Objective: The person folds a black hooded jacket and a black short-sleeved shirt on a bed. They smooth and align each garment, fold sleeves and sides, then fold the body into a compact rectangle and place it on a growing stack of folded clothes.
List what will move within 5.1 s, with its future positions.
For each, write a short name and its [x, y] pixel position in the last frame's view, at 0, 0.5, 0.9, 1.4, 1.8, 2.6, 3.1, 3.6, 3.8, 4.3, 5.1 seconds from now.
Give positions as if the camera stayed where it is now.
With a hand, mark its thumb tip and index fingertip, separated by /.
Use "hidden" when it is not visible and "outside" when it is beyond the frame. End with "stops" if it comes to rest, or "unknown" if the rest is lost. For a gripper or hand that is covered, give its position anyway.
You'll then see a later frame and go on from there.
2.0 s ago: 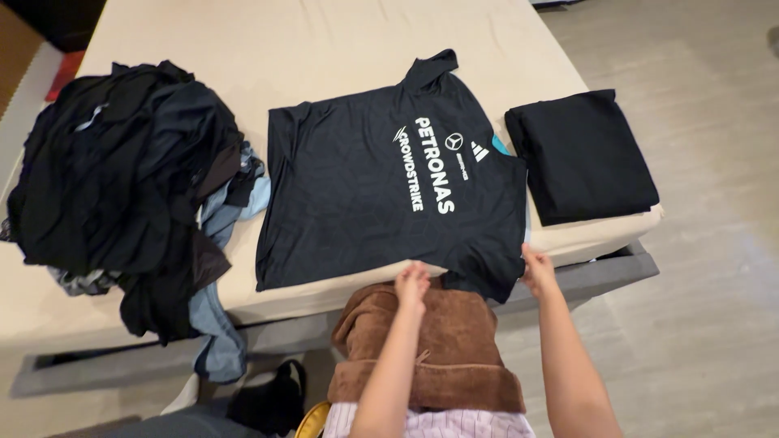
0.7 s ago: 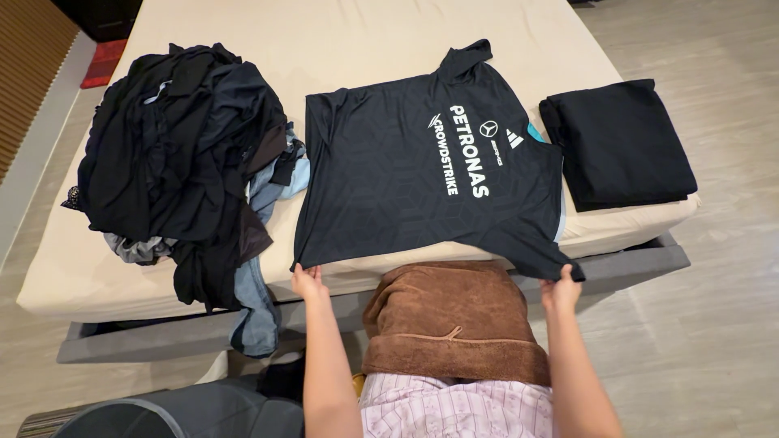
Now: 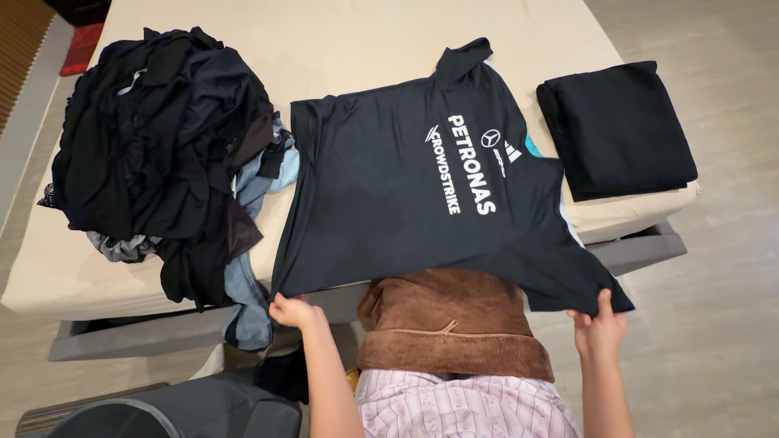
black Petronas T-shirt: [428, 183] [432, 171] [418, 157] [414, 146] [416, 148] [422, 158] [426, 170] stops
left hand: [275, 293]/[278, 294] [278, 258]/[278, 261] [286, 205]/[286, 212] [293, 208]/[286, 209] [298, 233]/[283, 241] [298, 239]/[276, 238] [301, 256]/[276, 251] [313, 225]/[300, 201] [317, 225]/[322, 201] [306, 221]/[287, 217] [304, 205]/[293, 206]
right hand: [607, 290]/[599, 285] [599, 220]/[598, 220] [556, 130]/[551, 132] [541, 144]/[541, 141] [547, 187]/[568, 186] [569, 185]/[572, 174] [568, 202]/[577, 194] [538, 177]/[554, 159] [530, 170]/[546, 157] [533, 167]/[541, 163] [356, 210]/[350, 195]

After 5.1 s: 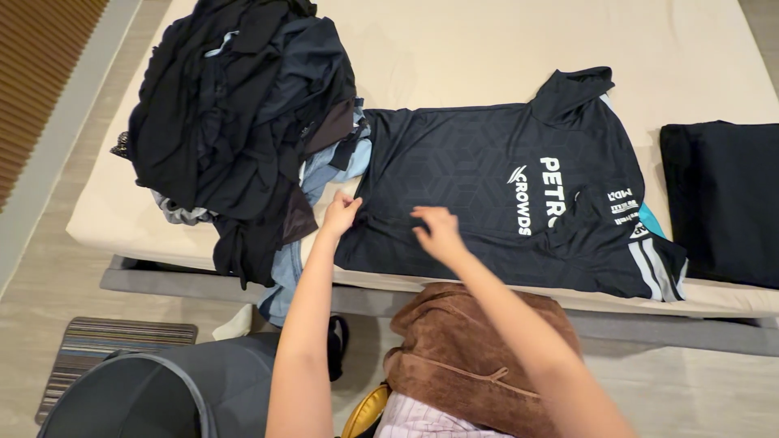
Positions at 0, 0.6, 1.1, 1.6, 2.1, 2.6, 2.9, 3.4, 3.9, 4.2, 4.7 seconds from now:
black Petronas T-shirt: [506, 197] [506, 197] [500, 194] [490, 200] [491, 197] [499, 196] [501, 196] [507, 200] [506, 203] [509, 203] [506, 193]
left hand: [363, 205]/[351, 203] [353, 218]/[346, 213] [357, 227]/[348, 218] [348, 250]/[355, 242] [339, 273]/[337, 262] [342, 219]/[339, 216] [366, 211]/[354, 203] [338, 203]/[330, 202] [374, 216]/[364, 196] [367, 219]/[362, 213] [352, 208]/[342, 209]
right hand: [419, 230]/[417, 214] [371, 237]/[375, 231] [370, 249]/[368, 244] [372, 245]/[368, 241] [366, 268]/[361, 263] [353, 225]/[347, 208] [354, 227]/[348, 214] [348, 225]/[338, 206] [592, 204]/[597, 185] [630, 202]/[657, 186] [663, 177]/[665, 176]

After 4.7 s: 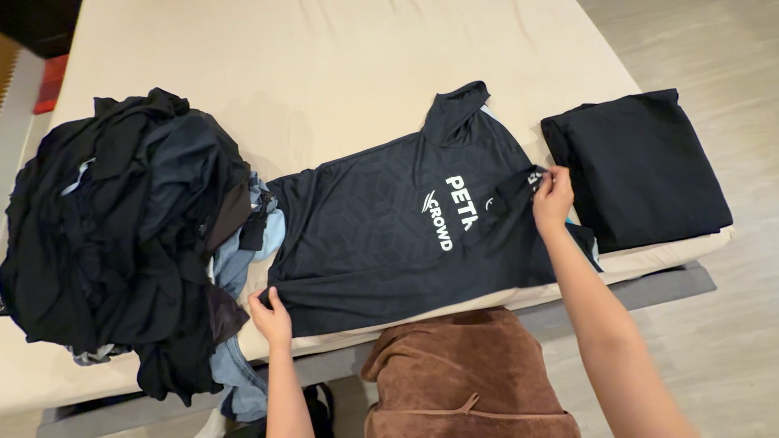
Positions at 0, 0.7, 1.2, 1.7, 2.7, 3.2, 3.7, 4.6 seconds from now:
black Petronas T-shirt: [416, 229] [416, 227] [420, 225] [416, 228] [418, 235] [412, 235] [411, 230] [414, 246]
left hand: [273, 289]/[264, 292] [266, 286]/[253, 297] [284, 306]/[276, 323] [274, 314]/[262, 331] [298, 299]/[270, 298] [484, 218]/[480, 200] [448, 189]/[440, 190] [405, 278]/[388, 257]
right hand: [547, 174]/[548, 173] [539, 192]/[546, 177] [561, 233]/[571, 228] [561, 223]/[575, 218] [543, 223]/[561, 212] [514, 183]/[527, 177] [508, 164]/[511, 162] [452, 266]/[459, 237]

